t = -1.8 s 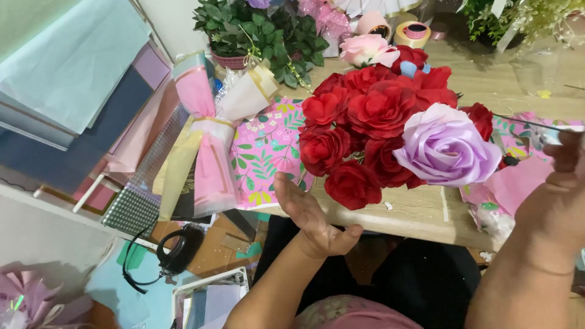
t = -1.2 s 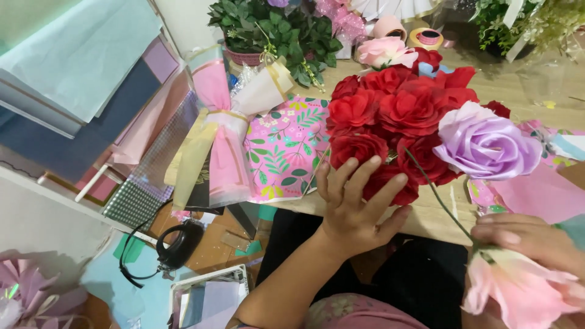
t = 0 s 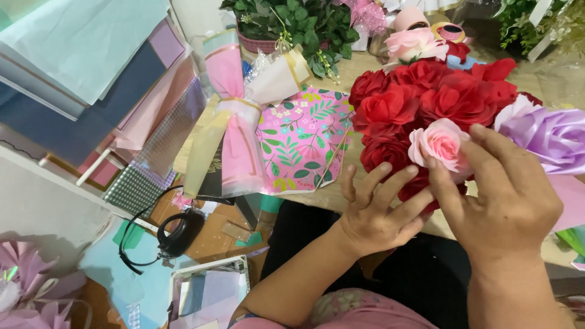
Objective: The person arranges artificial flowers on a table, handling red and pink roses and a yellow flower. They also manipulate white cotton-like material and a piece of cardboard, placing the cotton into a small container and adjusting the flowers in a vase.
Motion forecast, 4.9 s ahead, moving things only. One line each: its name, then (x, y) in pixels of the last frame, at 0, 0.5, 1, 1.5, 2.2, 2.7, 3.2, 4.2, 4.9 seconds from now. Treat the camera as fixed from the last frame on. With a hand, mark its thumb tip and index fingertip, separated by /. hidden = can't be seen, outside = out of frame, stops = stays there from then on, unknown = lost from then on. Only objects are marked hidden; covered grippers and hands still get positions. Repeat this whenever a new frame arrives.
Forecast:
light pink artificial rose: (441, 146) (436, 142) (440, 144) (398, 50) (505, 9) (500, 10) (480, 6) (486, 18) (504, 12)
glass vase of red and purple roses: (443, 119) (443, 119) (466, 124) (430, 50) (531, 5) (534, 18) (518, 30) (517, 49) (517, 60)
left hand: (426, 203)/(431, 188) (430, 217)/(432, 195) (435, 195)/(397, 149) (427, 130)/(399, 89) (513, 67)/(492, 47) (513, 67)/(489, 44) (494, 79)/(458, 63) (482, 95)/(452, 68) (385, 156)/(392, 128)
right hand: (440, 153)/(463, 143) (404, 229)/(435, 153) (436, 275)/(448, 223) (449, 230)/(453, 208) (442, 217)/(452, 207) (436, 218)/(435, 213) (431, 220)/(436, 215) (442, 216)/(449, 210) (438, 207)/(447, 197)

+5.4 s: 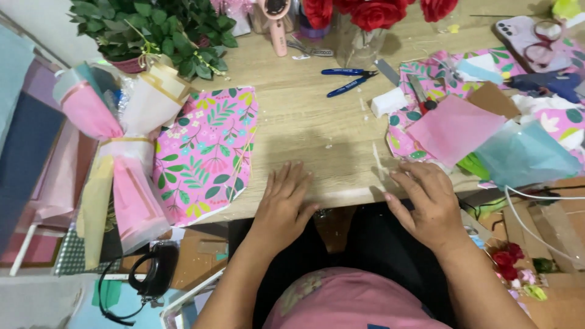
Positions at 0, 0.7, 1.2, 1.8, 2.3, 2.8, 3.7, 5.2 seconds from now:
small white foam block: (389, 102) (391, 102) (471, 155) (472, 151) (478, 144) stops
white tissue wad with teal paper: (532, 144) (532, 144) (532, 144) (532, 144) (532, 144) (519, 144) (545, 133) (547, 127)
left hand: (317, 206)/(312, 174) (365, 116)/(377, 94) (439, 158)/(460, 138) (445, 158)/(474, 128) (425, 135)/(445, 105) (438, 162)/(444, 136) (455, 171)/(475, 141) (457, 174)/(474, 140)
right hand: (385, 192)/(391, 173) (402, 238)/(403, 229) (451, 230)/(449, 223) (450, 219)/(454, 209) (461, 181)/(479, 163) (512, 165)/(543, 144) outside (552, 129)/(570, 116)

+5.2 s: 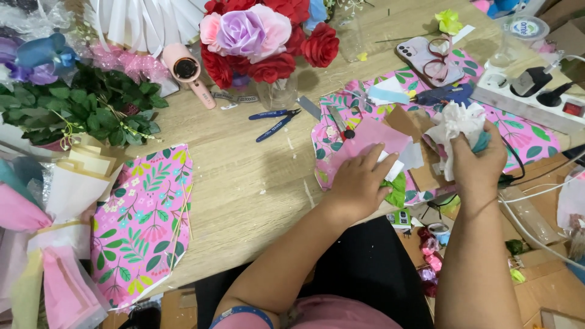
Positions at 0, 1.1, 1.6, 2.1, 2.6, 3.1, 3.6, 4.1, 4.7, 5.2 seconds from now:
white tissue wad with teal paper: (462, 128) (420, 144) (418, 140) (439, 130) (471, 126) (437, 137) (321, 175) (270, 198) (247, 212) (266, 207)
brown cardboard piece: (427, 164) (427, 164) (417, 116) (432, 111) (465, 108) (415, 115) (296, 176) (240, 190) (218, 212) (233, 226)
left hand: (387, 190)/(394, 156) (389, 189)/(397, 154) (389, 188)/(395, 153) (389, 188)/(394, 150) (392, 183)/(385, 144) (376, 184)/(376, 143) (332, 188)/(283, 162) (277, 204)/(255, 175) (266, 218)/(232, 200) (215, 198)/(245, 182)
right hand: (458, 134)/(469, 120) (402, 169)/(436, 142) (405, 168)/(436, 133) (420, 153)/(461, 130) (445, 142)/(492, 123) (402, 147)/(445, 120) (327, 201)/(335, 166) (271, 226)/(273, 176) (257, 233)/(241, 212) (276, 217)/(263, 204)

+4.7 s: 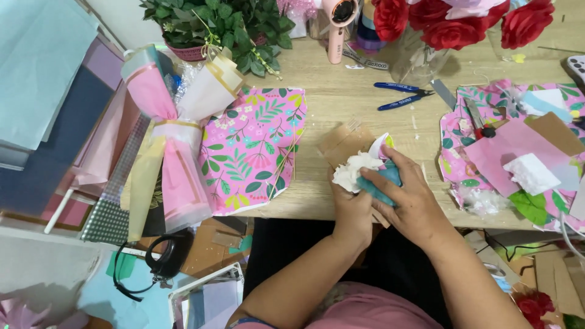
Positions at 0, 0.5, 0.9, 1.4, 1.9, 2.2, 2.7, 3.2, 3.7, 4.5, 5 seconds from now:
white tissue wad with teal paper: (367, 174) (386, 176) (423, 162) (452, 153) (402, 173) (394, 178) (381, 171) (386, 167) (434, 216) (444, 205) (473, 272)
brown cardboard piece: (355, 162) (370, 180) (363, 169) (373, 174) (377, 192) (394, 204) (426, 187) (431, 186) (427, 196) (437, 229) (469, 264)
left hand: (375, 188)/(341, 158) (341, 149)/(364, 145) (338, 161)/(349, 164) (351, 186)/(330, 158) (376, 212)/(351, 184) (399, 232)/(381, 192) (396, 197)/(435, 184) (397, 205)/(435, 181) (413, 201)/(433, 181) (445, 238)/(439, 217) (467, 286)/(460, 232)
right hand: (366, 198)/(361, 172) (387, 189)/(385, 172) (418, 180)/(431, 156) (442, 168)/(462, 150) (401, 187)/(406, 168) (399, 195)/(399, 172) (398, 205)/(404, 175) (420, 231)/(435, 192) (421, 231)/(431, 220) (503, 239)/(438, 175) (450, 297)/(456, 218)

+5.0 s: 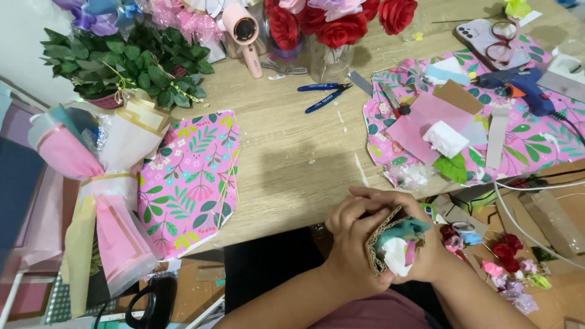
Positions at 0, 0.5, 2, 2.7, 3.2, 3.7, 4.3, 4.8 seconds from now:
white tissue wad with teal paper: (399, 247) (422, 231) (401, 223) (458, 208) (449, 220) (443, 230) (420, 181) (355, 189)
brown cardboard piece: (388, 242) (408, 238) (430, 231) (459, 219) (460, 230) (461, 239) (462, 198) (399, 205)
clear plastic cup: hidden hidden (419, 12) (419, 12) (415, 8) (443, 25) (389, 171) (333, 179)
left hand: (399, 262)/(382, 212) (412, 267)/(397, 205) (440, 242)/(425, 218) (469, 156)/(476, 145) (434, 14)/(393, 5) (427, 56)/(422, 12) (383, 173)/(378, 148) (339, 182)/(325, 159)
right hand: (383, 277)/(377, 200) (409, 264)/(407, 205) (434, 249)/(440, 210) (492, 228)/(477, 202) unknown

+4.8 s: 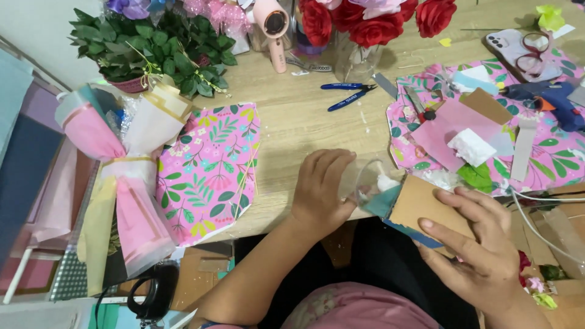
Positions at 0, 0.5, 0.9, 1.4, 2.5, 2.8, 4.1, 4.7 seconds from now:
white tissue wad with teal paper: (384, 195) (376, 195) (373, 189) (364, 184) (337, 183) (335, 184) (365, 169) (369, 169)
brown cardboard piece: (430, 215) (413, 210) (411, 206) (392, 200) (360, 190) (357, 188) (368, 196) (371, 192)
clear plastic cup: (364, 183) (367, 192) (365, 187) (350, 184) (324, 182) (325, 183) hidden hidden
left hand: (365, 186)/(354, 162) (363, 202)/(373, 174) (382, 197)/(367, 169) (351, 181)/(351, 165) (347, 198)/(337, 161) (350, 210)/(338, 162) (359, 216)/(351, 154) (349, 178)/(355, 152)
right hand: (419, 241)/(425, 221) (408, 237)/(409, 224) (395, 235)/(413, 212) (382, 216)/(396, 169) (352, 212)/(349, 174) (349, 199)/(346, 172) (371, 208)/(379, 185) (374, 201)/(389, 205)

